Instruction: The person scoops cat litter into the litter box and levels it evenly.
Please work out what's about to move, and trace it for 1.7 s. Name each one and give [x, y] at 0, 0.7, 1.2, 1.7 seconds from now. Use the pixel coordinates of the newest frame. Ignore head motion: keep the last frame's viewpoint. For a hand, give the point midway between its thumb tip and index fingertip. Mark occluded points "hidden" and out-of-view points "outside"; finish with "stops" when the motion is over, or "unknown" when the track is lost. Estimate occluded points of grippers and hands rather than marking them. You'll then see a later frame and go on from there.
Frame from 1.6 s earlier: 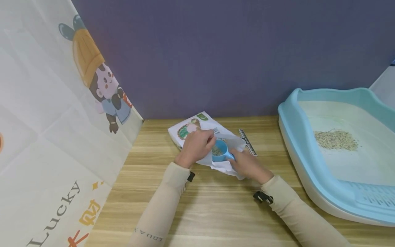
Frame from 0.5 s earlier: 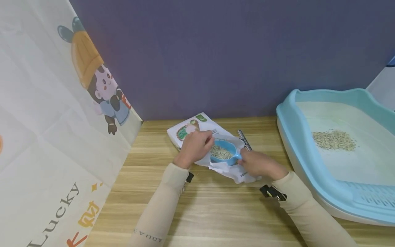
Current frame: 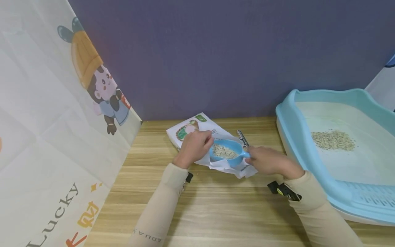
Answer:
blue plastic litter scoop: [229, 152] [246, 143] [268, 128] [307, 106]
right hand: [249, 160] [270, 153] [293, 139] [330, 125]

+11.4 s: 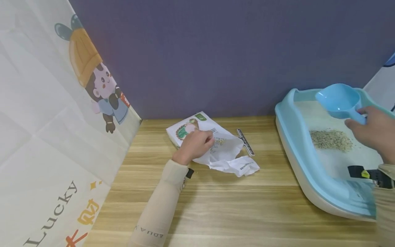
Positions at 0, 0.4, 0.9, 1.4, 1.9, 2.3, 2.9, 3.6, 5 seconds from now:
blue plastic litter scoop: hidden [280, 110] [250, 136] [236, 154] [231, 152] [229, 152] [227, 149] stops

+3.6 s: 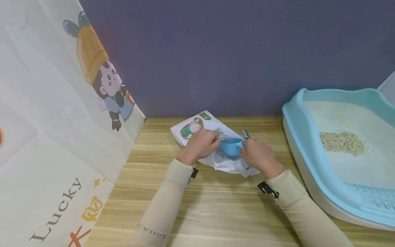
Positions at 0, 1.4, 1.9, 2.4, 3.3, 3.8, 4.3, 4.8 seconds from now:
blue plastic litter scoop: [233, 147] [231, 146] [231, 147] [232, 149] [234, 149] [243, 147] [260, 138] [274, 128]
right hand: [246, 152] [245, 146] [246, 151] [251, 158] [255, 159] [269, 157] [286, 149] [300, 142]

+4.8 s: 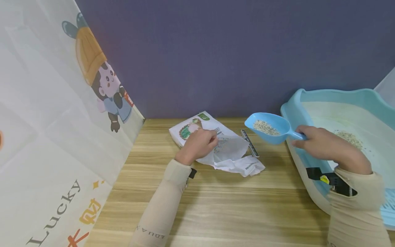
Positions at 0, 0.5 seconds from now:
blue plastic litter scoop: [272, 128] [294, 113]
right hand: [298, 141] [318, 131]

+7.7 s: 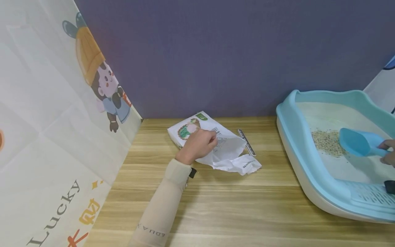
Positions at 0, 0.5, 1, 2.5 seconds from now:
blue plastic litter scoop: hidden hidden [324, 111] [235, 152]

